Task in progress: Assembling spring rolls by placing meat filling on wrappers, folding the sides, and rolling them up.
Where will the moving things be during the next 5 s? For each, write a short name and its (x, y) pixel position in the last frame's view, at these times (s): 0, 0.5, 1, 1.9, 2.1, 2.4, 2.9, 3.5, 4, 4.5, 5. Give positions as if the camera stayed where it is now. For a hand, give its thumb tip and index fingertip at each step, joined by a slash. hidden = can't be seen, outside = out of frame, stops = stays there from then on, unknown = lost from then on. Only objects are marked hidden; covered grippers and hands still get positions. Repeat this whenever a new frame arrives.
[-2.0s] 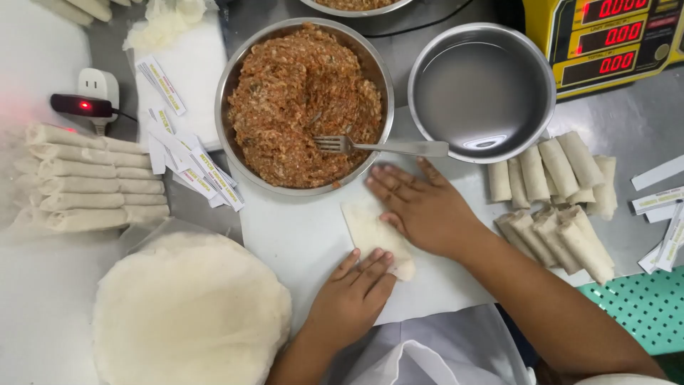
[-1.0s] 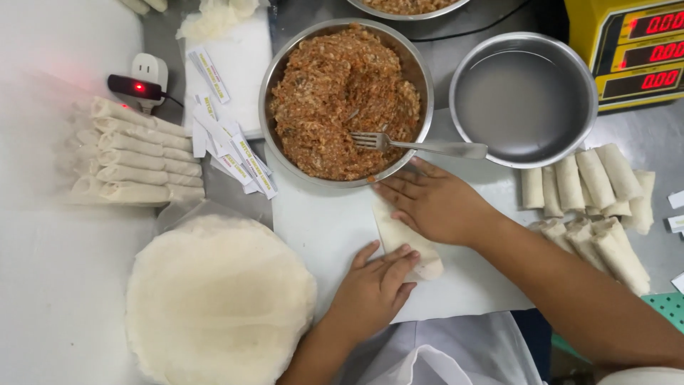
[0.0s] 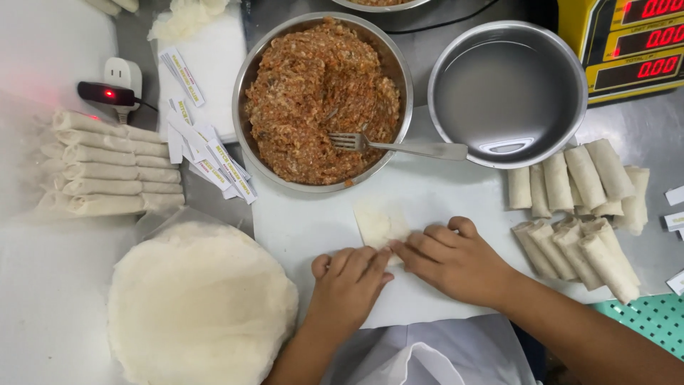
spring roll in thin wrapper: (387, 237) (381, 231) (380, 230) (373, 215) (367, 214) (364, 209) (359, 188) (366, 221) (477, 234) (634, 239) (637, 253)
spring roll wrapper: hidden hidden hidden hidden hidden hidden hidden hidden hidden (207, 303) (174, 280)
left hand: (391, 273)/(387, 253) (370, 241)/(375, 235) (372, 248)/(373, 231) (361, 226)/(363, 212) (356, 220)/(356, 207) (366, 239)/(367, 218) (361, 214)/(354, 184) (365, 269)/(362, 245) (273, 336)/(251, 305) (197, 342)/(198, 337) (100, 311)/(106, 302)
right hand: (418, 250)/(395, 243) (398, 236)/(397, 233) (397, 239)/(395, 229) (388, 218)/(389, 210) (387, 218)/(386, 214) (391, 215)/(372, 210) (387, 195)/(366, 181) (388, 232)/(372, 213) (468, 254)/(453, 233) (634, 249)/(647, 229) (665, 310)/(654, 286)

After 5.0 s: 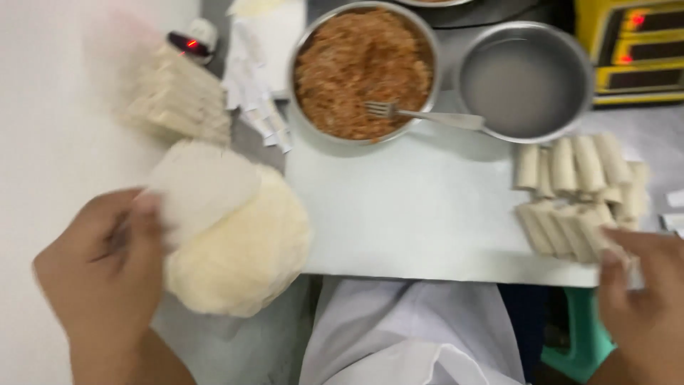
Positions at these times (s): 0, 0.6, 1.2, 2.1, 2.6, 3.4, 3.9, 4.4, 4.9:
spring roll wrapper: (201, 190) (388, 250) (388, 219) (402, 217) (402, 215) (388, 210) stops
metal fork: (424, 115) (424, 115) (424, 115) (424, 115) (424, 115) (379, 59) (388, 72) (442, 229) (464, 235)
portion of meat filling: hidden hidden hidden hidden hidden hidden (336, 69) (394, 247) (400, 248)
left hand: (146, 196)/(148, 198) (336, 252)/(342, 242) (344, 196)/(333, 173) (379, 239)/(353, 196) (376, 236)/(349, 196) (394, 271)/(397, 256) (382, 268)/(387, 273) (382, 265)/(387, 261) (387, 262)/(387, 269)
right hand: (617, 250)/(607, 229) (441, 247)/(434, 241) (429, 182)/(425, 160) (430, 164)/(428, 136) (350, 205)/(346, 171) (426, 66)/(403, 67) (409, 79)/(393, 69) (438, 217)/(460, 230) (473, 223)/(496, 233)

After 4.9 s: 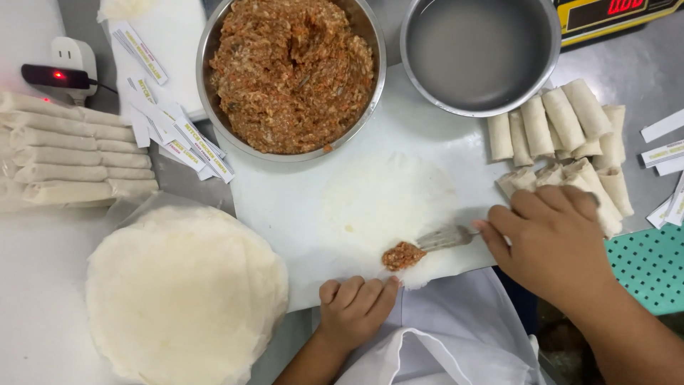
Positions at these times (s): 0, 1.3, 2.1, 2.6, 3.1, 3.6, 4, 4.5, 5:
spring roll wrapper: (389, 217) (385, 217) (388, 205) (387, 206) (386, 203) (384, 204) (384, 199) (395, 198) (381, 194)
metal fork: (470, 232) (340, 124) (361, 121) stops
portion of meat filling: (402, 256) (406, 244) (399, 247) (394, 249) (389, 234) (392, 232) (392, 230) (399, 229) hidden
left hand: (391, 277)/(393, 286) (386, 251)/(384, 247) (393, 251)/(385, 229) (393, 260)/(389, 245) (370, 258)/(367, 243) (366, 277)/(363, 242) (337, 260)/(349, 246) (376, 252)/(389, 245) (373, 252)/(394, 238)
right hand: (481, 220)/(507, 229) (366, 122)/(341, 114) (406, 245)/(397, 229) (406, 252)/(397, 238) (423, 231)/(413, 214) (446, 243)/(419, 209) (453, 230)/(438, 210) (455, 228)/(446, 215) (427, 237)/(412, 234)

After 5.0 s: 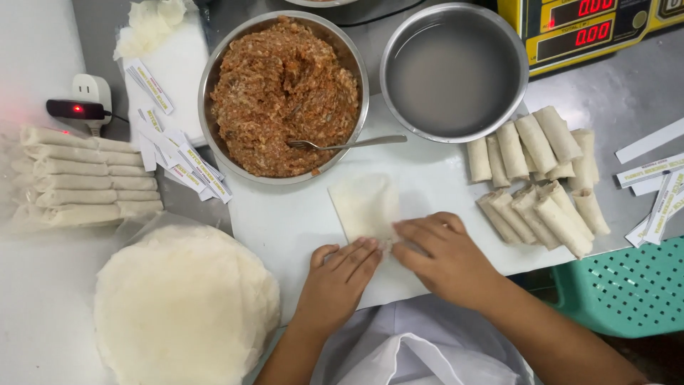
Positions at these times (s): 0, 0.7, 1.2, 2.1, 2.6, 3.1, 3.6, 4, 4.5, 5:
spring roll wrapper: (368, 212) (348, 214) (353, 220) (359, 218) (371, 223) (369, 212) (363, 205) (360, 210) (357, 205) (345, 192)
left hand: (360, 266)/(380, 253) (363, 263)/(370, 263) (361, 264)/(369, 264) (371, 267)/(370, 253) (367, 257)/(364, 254) (367, 256)/(367, 236) (354, 233)/(357, 222) (349, 232)/(351, 213) (337, 215)/(342, 209) (332, 199)/(327, 189)
right hand: (411, 252)/(396, 250) (380, 242)/(362, 208) (367, 198)/(351, 165) (380, 255)/(371, 235) (387, 245)/(381, 249) (384, 232)/(376, 224) (373, 224)/(373, 221) (369, 221)/(376, 215) (371, 207)/(370, 207) (358, 193)/(353, 187)

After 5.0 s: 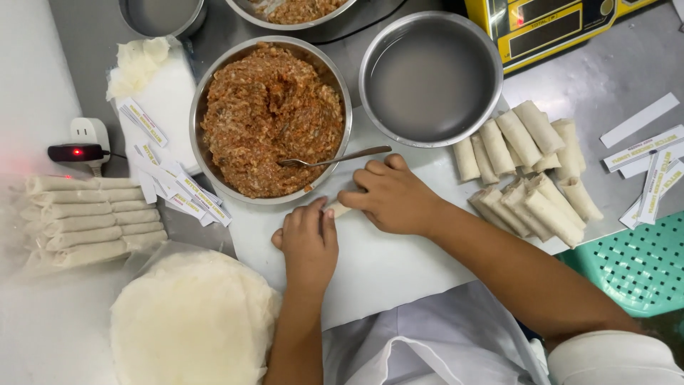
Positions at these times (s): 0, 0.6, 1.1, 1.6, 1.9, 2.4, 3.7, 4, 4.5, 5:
spring roll wrapper: (339, 209) (335, 196) (375, 272) (531, 132) (526, 129) hidden (495, 165) stops
spring roll wrapper: hidden hidden hidden hidden (182, 341) (170, 353) (345, 324) (328, 290) (348, 264) (347, 261)
left hand: (330, 212)/(324, 203) (337, 208)/(326, 189) (370, 282)/(367, 262) (274, 346)/(233, 325) (243, 371)/(233, 356) outside/(211, 380) (311, 318)/(315, 305) (338, 356)/(353, 335) (368, 319)/(378, 299) (368, 314)/(377, 295)
right hand: (355, 204)/(350, 199) (343, 197)/(345, 185) (389, 265)/(380, 257) (530, 156)/(545, 138) (519, 146)/(551, 123) (441, 247)/(430, 223) (388, 334)/(385, 322) (400, 264)/(380, 274) (394, 138)/(400, 111) (395, 121)/(405, 94)

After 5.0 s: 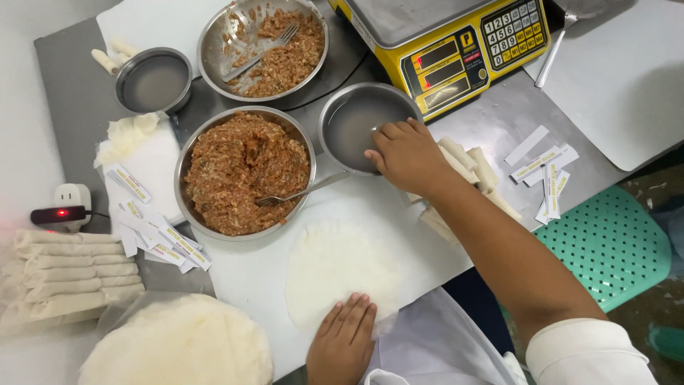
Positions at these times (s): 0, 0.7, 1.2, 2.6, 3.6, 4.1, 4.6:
metal fork: (303, 191) (303, 191) (303, 191) (264, 140) (395, 278) (409, 284) (419, 286)
left hand: (367, 326)/(373, 306) (369, 328)/(376, 295) (371, 324)/(377, 294) (378, 328)/(378, 300) (367, 332)/(366, 337) stops
right hand: (368, 151)/(372, 133) (319, 274)/(299, 247) (328, 276)/(306, 252) (301, 140)/(294, 141) (395, 272)/(416, 271) (409, 278)/(432, 281) (421, 280)/(446, 280)

